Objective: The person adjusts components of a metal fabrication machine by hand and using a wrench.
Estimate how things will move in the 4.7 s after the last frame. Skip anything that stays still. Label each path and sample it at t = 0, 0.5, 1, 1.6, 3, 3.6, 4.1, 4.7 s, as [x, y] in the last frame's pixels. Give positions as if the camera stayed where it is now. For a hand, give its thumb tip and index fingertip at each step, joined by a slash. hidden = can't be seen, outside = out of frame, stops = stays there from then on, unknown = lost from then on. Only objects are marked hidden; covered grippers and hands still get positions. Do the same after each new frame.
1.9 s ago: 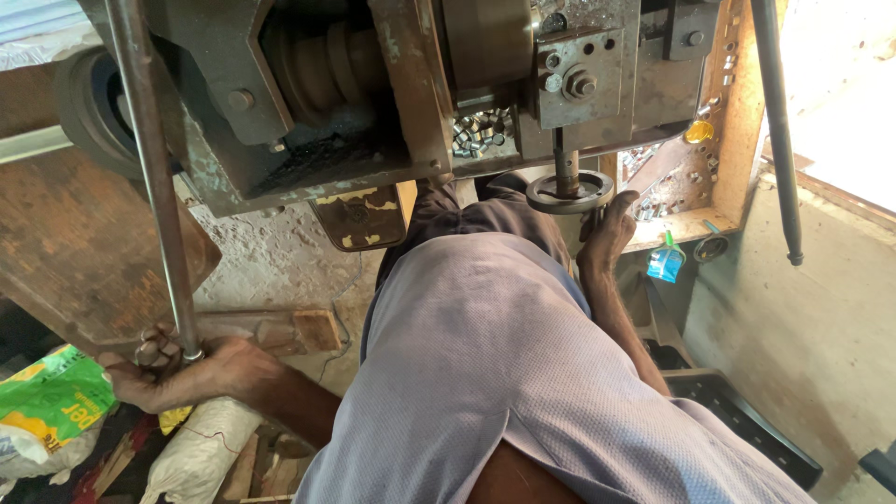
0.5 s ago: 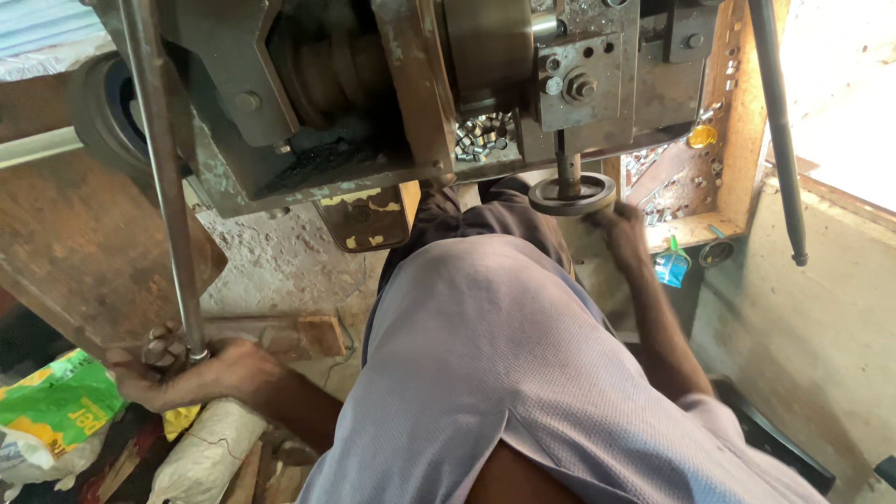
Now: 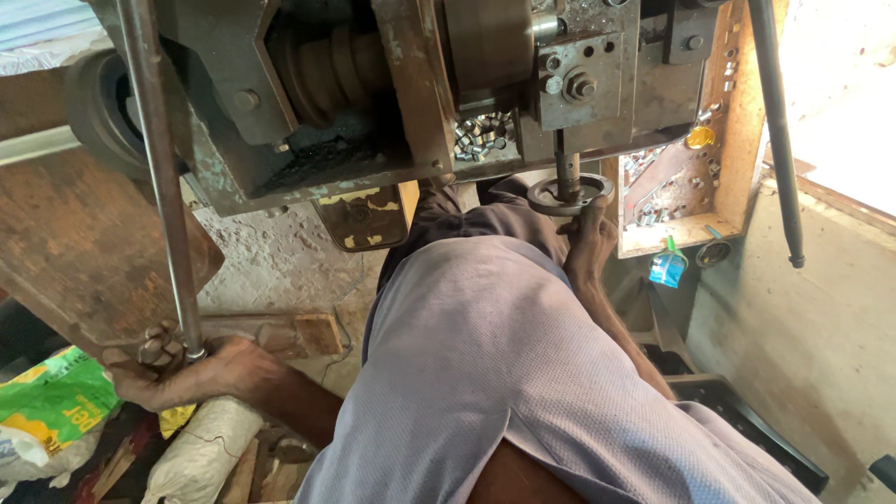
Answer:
long steel lever with knob: [165, 182] [164, 184] [165, 181] [157, 180] [209, 182] [192, 163] [236, 190] [215, 193]
metal handwheel: [570, 193] [571, 192] [571, 195] [565, 191] [543, 207] stops
small metal ring: hidden hidden hidden hidden outside [681, 240] [522, 416] [436, 456]
left hand: [113, 378]/[111, 347] [115, 377]/[124, 349] [119, 378]/[135, 353] [116, 377]/[125, 343] [227, 324]/[222, 306] [219, 324]/[219, 312] [251, 357]/[247, 332] [377, 439]/[356, 446]
right hand: [607, 200]/[572, 227] [634, 199]/[587, 225] [570, 205]/[558, 225] [548, 209]/[541, 210] outside [699, 212]/[673, 217] [559, 354]/[538, 359] [455, 410]/[462, 401]

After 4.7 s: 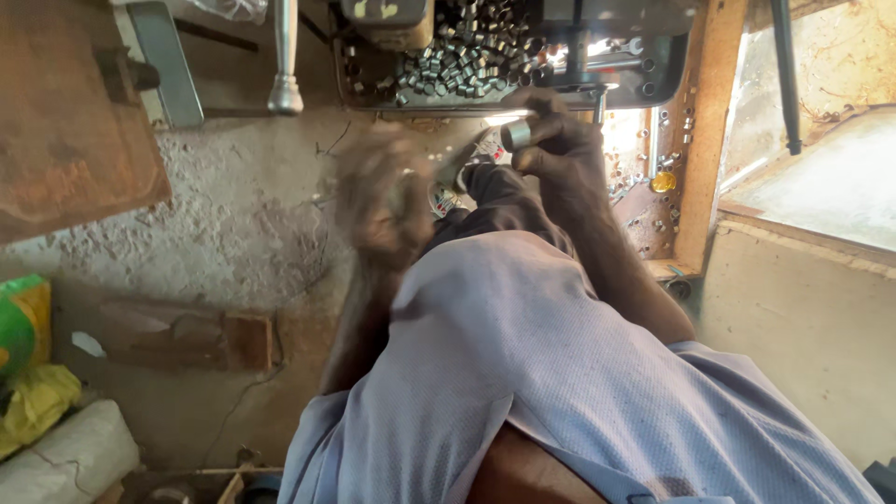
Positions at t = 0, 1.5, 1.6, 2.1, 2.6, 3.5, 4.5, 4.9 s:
small metal ring: [517, 136] outside outside outside outside stops
small metal ring: hidden hidden hidden hidden outside outside [519, 26] [522, 16]
left hand: [423, 161]/[404, 138] outside outside outside outside outside [529, 47]/[514, 17] [535, 34]/[517, 10]
right hand: [518, 157]/[529, 146] outside outside outside outside outside unknown

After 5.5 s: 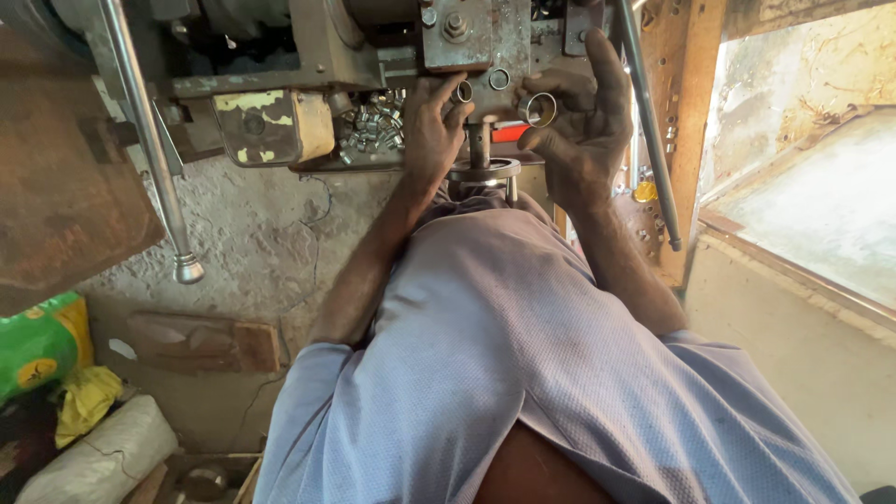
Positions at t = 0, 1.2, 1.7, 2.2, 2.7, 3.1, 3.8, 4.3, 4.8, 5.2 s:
small metal ring: [540, 109] [540, 143] [454, 190] [448, 208] [453, 214] [467, 227] [435, 226] [398, 211] [373, 181] [380, 169]
red-handled tool: [510, 133] [510, 133] [510, 133] [510, 133] [510, 133] [510, 133] [541, 123] [533, 125] [549, 125] [572, 115]
left hand: [473, 103]/[462, 73] [428, 192]/[416, 161] [440, 230]/[413, 188] [445, 231]/[433, 201] [450, 235]/[444, 203] [475, 247]/[468, 218] [440, 241]/[430, 211] [376, 228]/[390, 183] [372, 203]/[348, 171] [382, 195]/[355, 160]
right hand: [525, 143]/[593, 42] [589, 128]/[546, 157] [465, 199]/[446, 199] [462, 218]/[455, 215] [466, 219]/[442, 214] [484, 216]/[476, 217] [552, 134]/[553, 125] [549, 124]/[551, 97] [545, 128]/[564, 115] [571, 125]/[589, 114]

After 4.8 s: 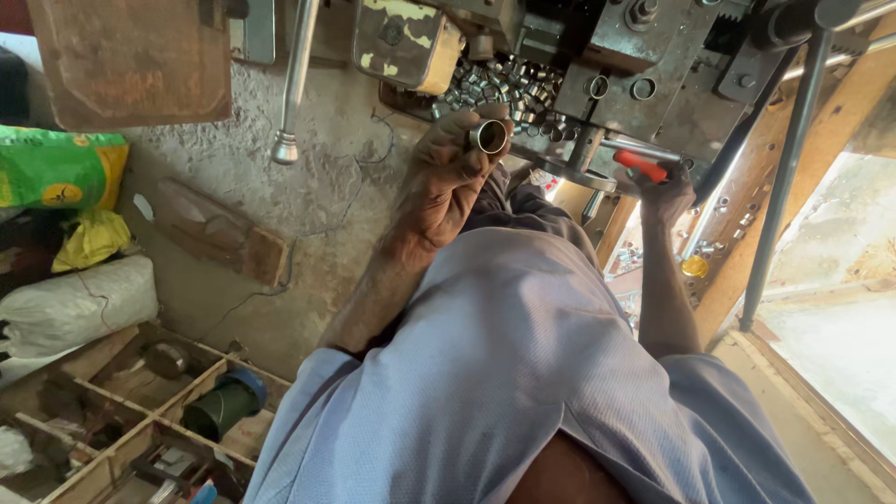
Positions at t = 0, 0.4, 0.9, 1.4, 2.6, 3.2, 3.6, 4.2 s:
small metal ring: [490, 137] [503, 129] [538, 133] [542, 145] [547, 182] [532, 199] [531, 200] [525, 192]
red-handled tool: [640, 165] [668, 165] [643, 194] [607, 167] [607, 199] [575, 220] [575, 221] [569, 213]
left hand: [479, 158]/[472, 118] [492, 154]/[484, 110] [527, 151]/[536, 106] [538, 159]/[546, 124] [556, 204]/[566, 159] [532, 199]/[549, 184] [528, 201]/[548, 185] [528, 200]/[540, 187]
right hand: [634, 167]/[659, 162] [663, 174]/[686, 171] [666, 231]/[690, 214] [614, 203]/[639, 177] [595, 225]/[610, 191] [564, 236]/[571, 203] [566, 235]/[571, 203] [557, 226]/[569, 197]

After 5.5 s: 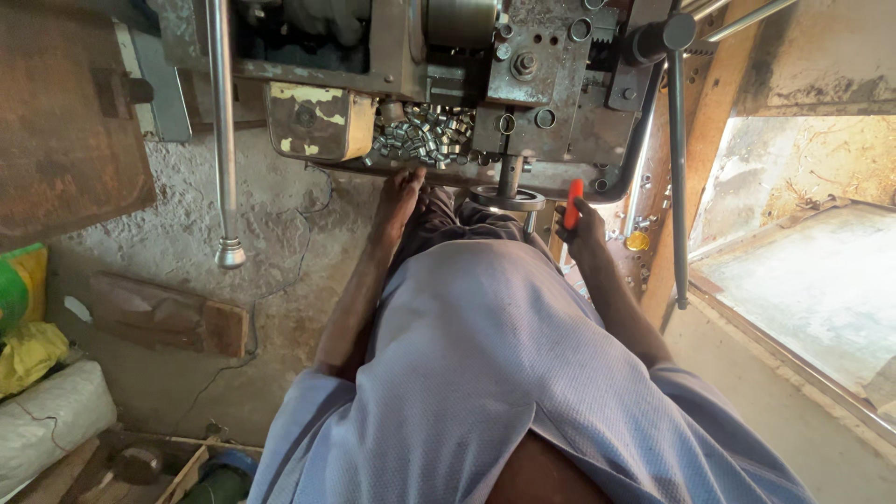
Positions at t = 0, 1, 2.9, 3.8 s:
long steel lever with knob: [224, 129] [224, 129] [207, 106] [186, 113]
red-handled tool: [573, 204] [549, 191] stops
left hand: [424, 166]/[425, 185] [116, 262]/[139, 237] [178, 191]/[202, 213] [163, 168]/[192, 198]
right hand: [574, 186]/[562, 190] [569, 228]/[572, 226] unknown

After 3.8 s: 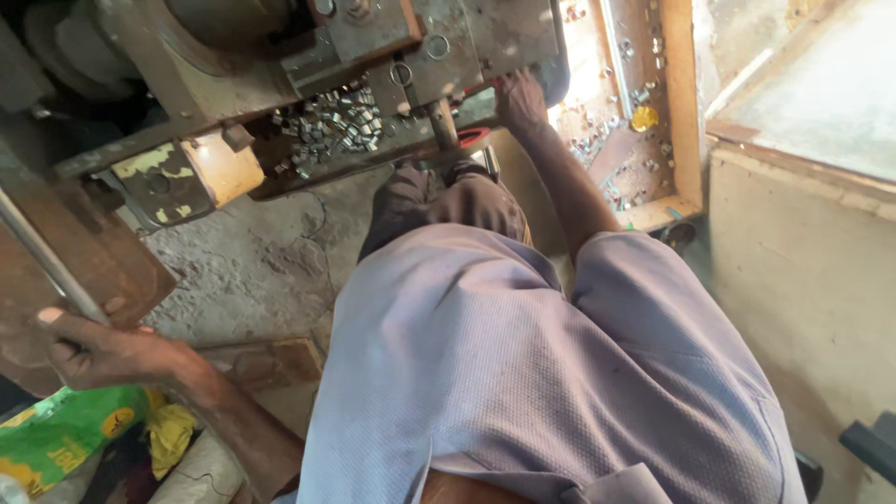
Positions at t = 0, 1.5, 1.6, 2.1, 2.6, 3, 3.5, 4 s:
long steel lever with knob: [39, 255] [31, 249] [26, 243] [9, 244] stops
steel open-end wrench: hidden [506, 97] [536, 101] [485, 110] [332, 107] [320, 65] [327, 51] [340, 45]
left hand: [46, 314]/[99, 320] [48, 326]/[91, 317] [43, 325]/[85, 312] [117, 268]/[102, 241] [303, 76]/[308, 53] [302, 41]/[300, 30] [306, 27]/[310, 34] [310, 34]/[308, 54]
right hand: [497, 89]/[498, 82] [515, 103]/[519, 96] [541, 98]/[544, 100] [490, 127]/[470, 135] [332, 143]/[333, 130] [308, 122]/[299, 103] [325, 103]/[298, 104] [353, 94]/[326, 109]

